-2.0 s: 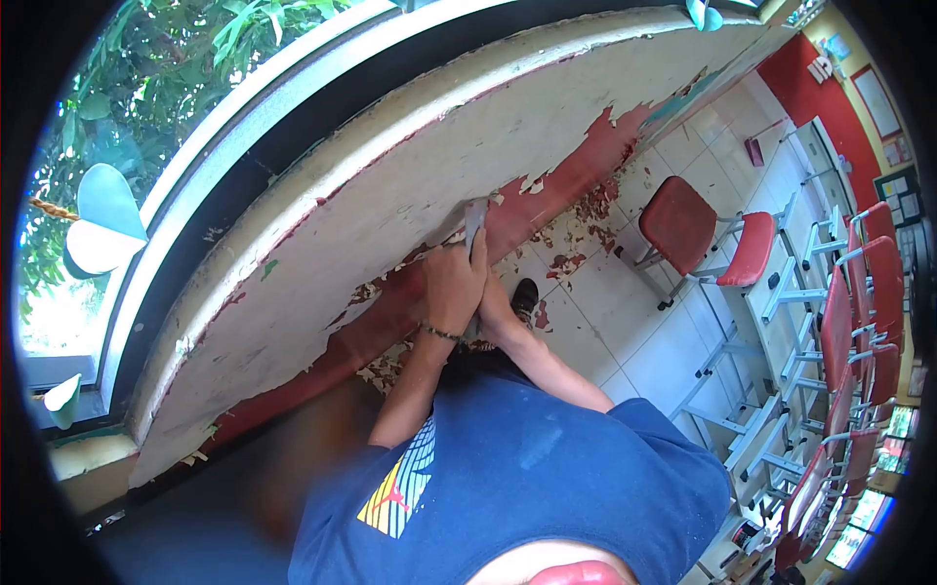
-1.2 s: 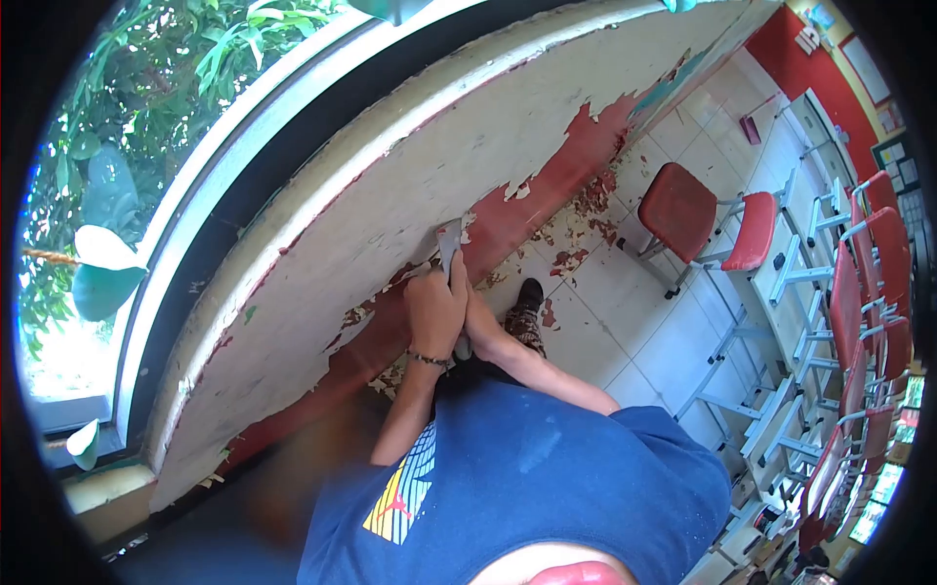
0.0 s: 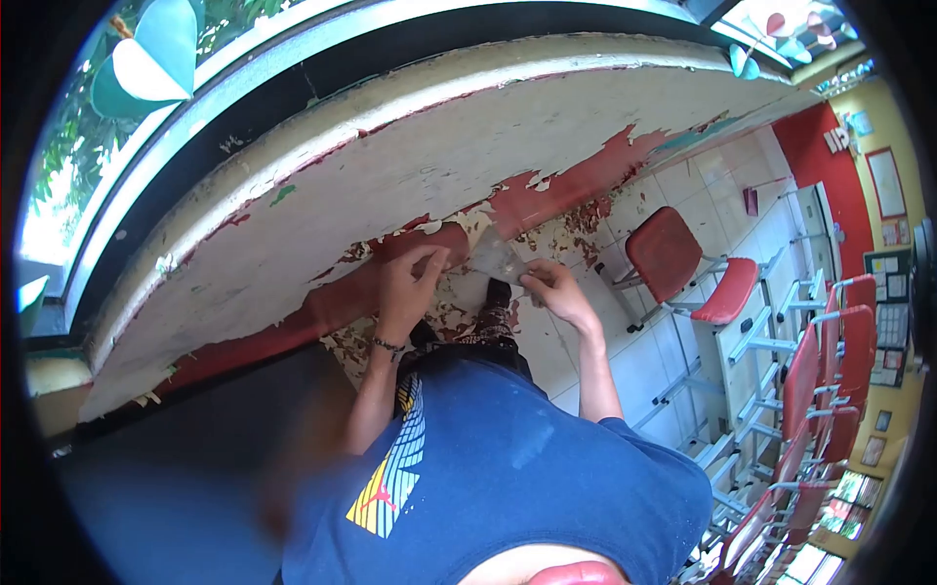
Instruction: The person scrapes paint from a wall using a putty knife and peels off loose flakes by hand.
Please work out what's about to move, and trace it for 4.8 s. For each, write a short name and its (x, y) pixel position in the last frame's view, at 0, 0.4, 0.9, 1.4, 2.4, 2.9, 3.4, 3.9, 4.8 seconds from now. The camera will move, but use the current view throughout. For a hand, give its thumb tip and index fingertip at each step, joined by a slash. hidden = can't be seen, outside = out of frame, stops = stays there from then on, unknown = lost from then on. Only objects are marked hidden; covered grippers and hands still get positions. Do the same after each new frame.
metal putty knife: (505, 263) (573, 223) (568, 208) (572, 209) (526, 203) (538, 199) (516, 204) (519, 215) (508, 211)
left hand: (441, 252)/(442, 252) (491, 193)/(500, 201) (500, 184)/(504, 189) (492, 216)/(498, 214) (463, 215)/(447, 231) (457, 221)/(461, 233) (460, 228)/(462, 238) (458, 223)/(457, 232) (444, 229)/(443, 239)
right hand: (524, 278)/(521, 277) (593, 236)/(594, 235) (592, 212)/(590, 211) (597, 211)/(594, 210) (563, 217)/(542, 203) (561, 206)/(541, 194) (547, 211)/(527, 200) stops

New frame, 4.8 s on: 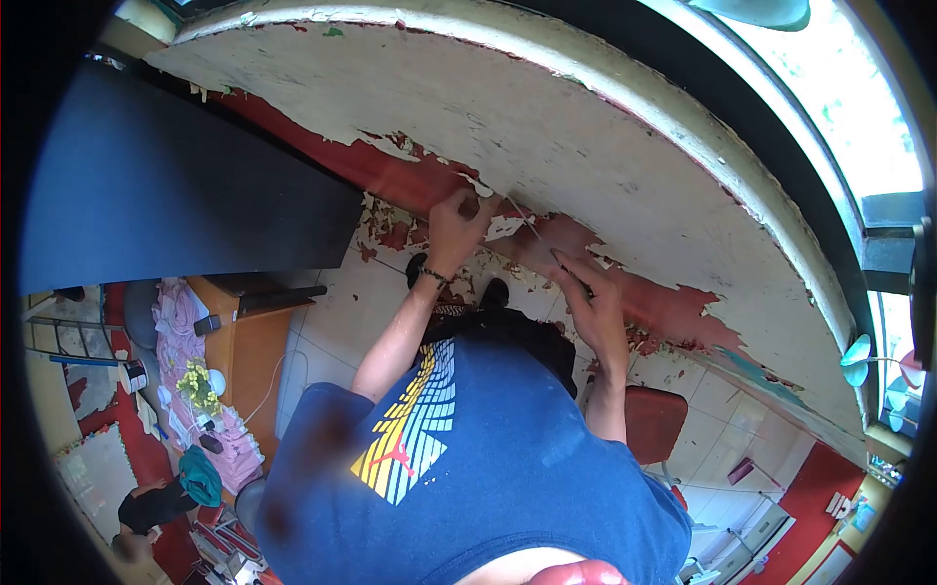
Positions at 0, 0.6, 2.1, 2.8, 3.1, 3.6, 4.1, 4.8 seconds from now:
metal putty knife: (542, 241) (554, 252) (557, 250) (568, 249) (566, 248) (571, 248) stops
large cream and red paint flake: (504, 225) (510, 233) (512, 227) (513, 227) (515, 226) (519, 225) (515, 227) (525, 227)
left hand: (488, 201)/(481, 209) (489, 229)/(486, 233) (499, 211)/(493, 205) (507, 212)/(498, 206) (511, 209)/(500, 206) (516, 212)/(508, 210) (503, 218)/(498, 210) (506, 218)/(498, 211)
right hand: (562, 274)/(559, 251) (566, 278)/(564, 257) (570, 277)/(568, 256) (586, 285)/(583, 263) (586, 287)/(583, 266) (592, 288)/(588, 267) (595, 290)/(592, 269) (597, 293)/(594, 272)

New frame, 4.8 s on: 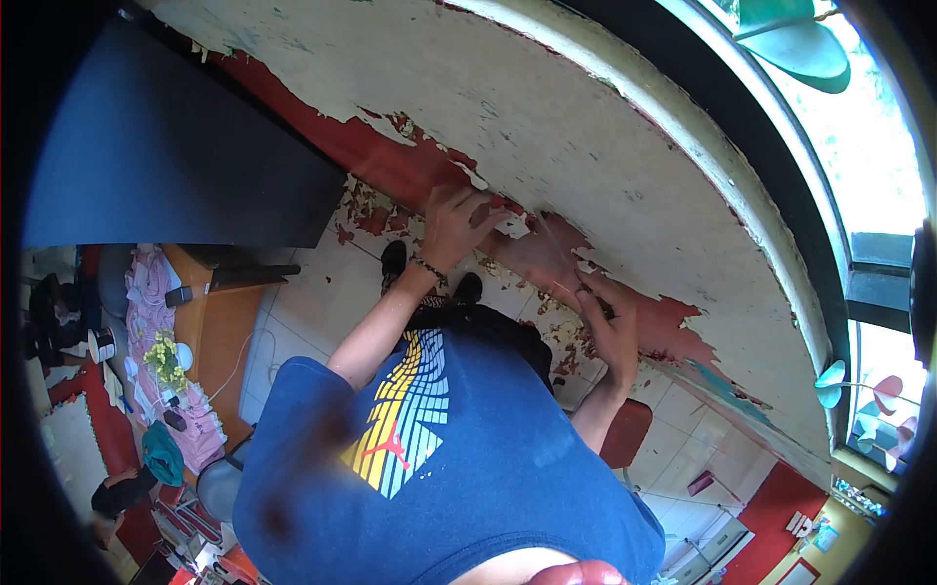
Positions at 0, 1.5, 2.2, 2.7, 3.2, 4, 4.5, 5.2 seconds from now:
metal putty knife: (565, 254) (559, 260) (559, 274) (550, 277) (551, 276) (551, 271) (536, 261) (538, 261)
narrow cream paint flake: hidden hidden hidden (472, 176) (472, 176) (471, 176) (448, 184) hidden
left hand: (497, 212)/(490, 205) (486, 198)/(483, 210) (484, 206)/(486, 225) (479, 200)/(474, 203) (479, 198)/(463, 196) (484, 188)/(467, 190) (445, 202)/(438, 202) (475, 196)/(464, 190)
right hand: (582, 296)/(580, 275) (577, 298)/(575, 277) (575, 308)/(574, 286) (564, 308)/(562, 287) (566, 305)/(565, 284) (568, 303)/(566, 282) (558, 302)/(555, 282) (557, 294)/(554, 271)

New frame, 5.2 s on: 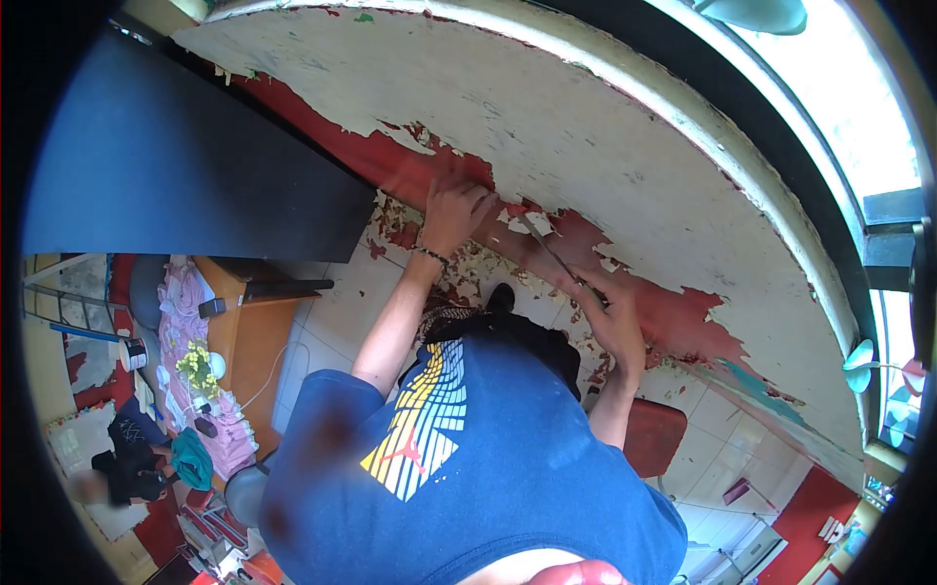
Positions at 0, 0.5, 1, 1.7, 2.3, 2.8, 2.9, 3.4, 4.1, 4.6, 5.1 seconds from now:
metal putty knife: (556, 257) (577, 262) (572, 252) (583, 260) (579, 256) (603, 274) (605, 273) (587, 265) (583, 266) (586, 268) (577, 267)
large cream and red paint flake: (530, 222) (530, 222) (530, 222) (530, 226) (539, 230) (534, 247) (533, 246) hidden hidden hidden hidden
left hand: (495, 200)/(484, 195) (444, 208)/(439, 208) (497, 201)/(485, 203) (503, 217)/(511, 222) (531, 215)/(548, 220) (523, 231)/(523, 250) (521, 225)/(522, 244) (546, 218)/(538, 228) (514, 221)/(507, 219) (493, 208)/(482, 205) (509, 199)/(515, 208)
right hand: (577, 288)/(573, 267) (593, 299)/(592, 279) (592, 286)/(591, 266) (601, 297)/(598, 280) (599, 298)/(596, 281) (617, 313)/(616, 295) (621, 312)/(619, 294) (607, 300)/(604, 282) (601, 302)/(599, 282) (605, 305)/(603, 285) (594, 300)/(591, 281)

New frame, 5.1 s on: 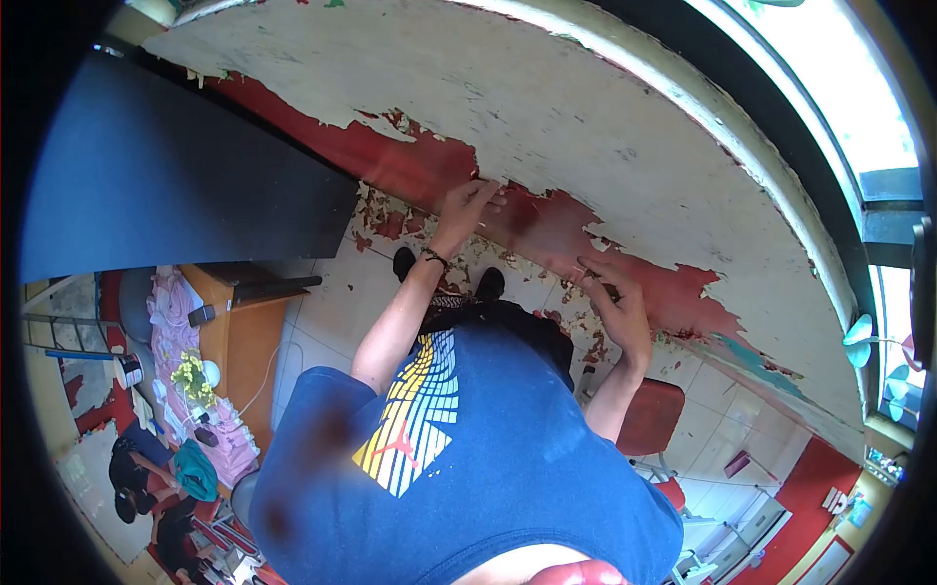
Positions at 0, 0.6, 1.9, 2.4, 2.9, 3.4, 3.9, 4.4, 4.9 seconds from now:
left hand: (494, 183)/(501, 191) (489, 206)/(497, 214) (505, 197)/(515, 197) (503, 199)/(514, 207) (503, 207)/(509, 217) (513, 200)/(525, 205) (508, 241)/(517, 250) (516, 197)/(516, 201) (478, 232)/(472, 237)

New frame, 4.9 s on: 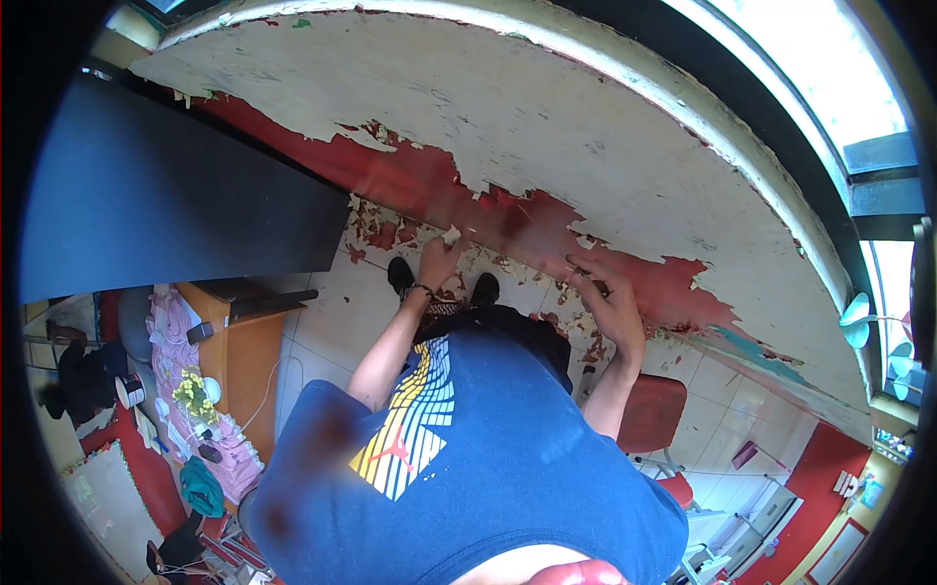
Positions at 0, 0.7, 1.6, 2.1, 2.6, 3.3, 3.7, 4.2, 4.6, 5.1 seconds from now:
metal putty knife: (556, 247) (546, 242) (533, 237) (528, 237) (546, 237) (530, 235) (541, 238) (539, 241) (527, 238) (543, 242)
left hand: (465, 237)/(459, 243) (476, 194)/(476, 203) (471, 203)/(466, 210) (476, 200)/(481, 206) (474, 226)/(484, 233) (435, 237)/(428, 231) (469, 195)/(456, 197) (458, 197)/(448, 197) (468, 197)/(458, 199) (465, 200)/(450, 203)
right hand: (575, 279)/(573, 261) (570, 273)/(567, 256) (557, 264)/(554, 243) (552, 265)/(549, 246) (570, 270)/(568, 254) (554, 263)/(551, 247) (564, 268)/(562, 250) (559, 267)/(557, 251) (548, 263)/(545, 243) (562, 268)/(561, 254)

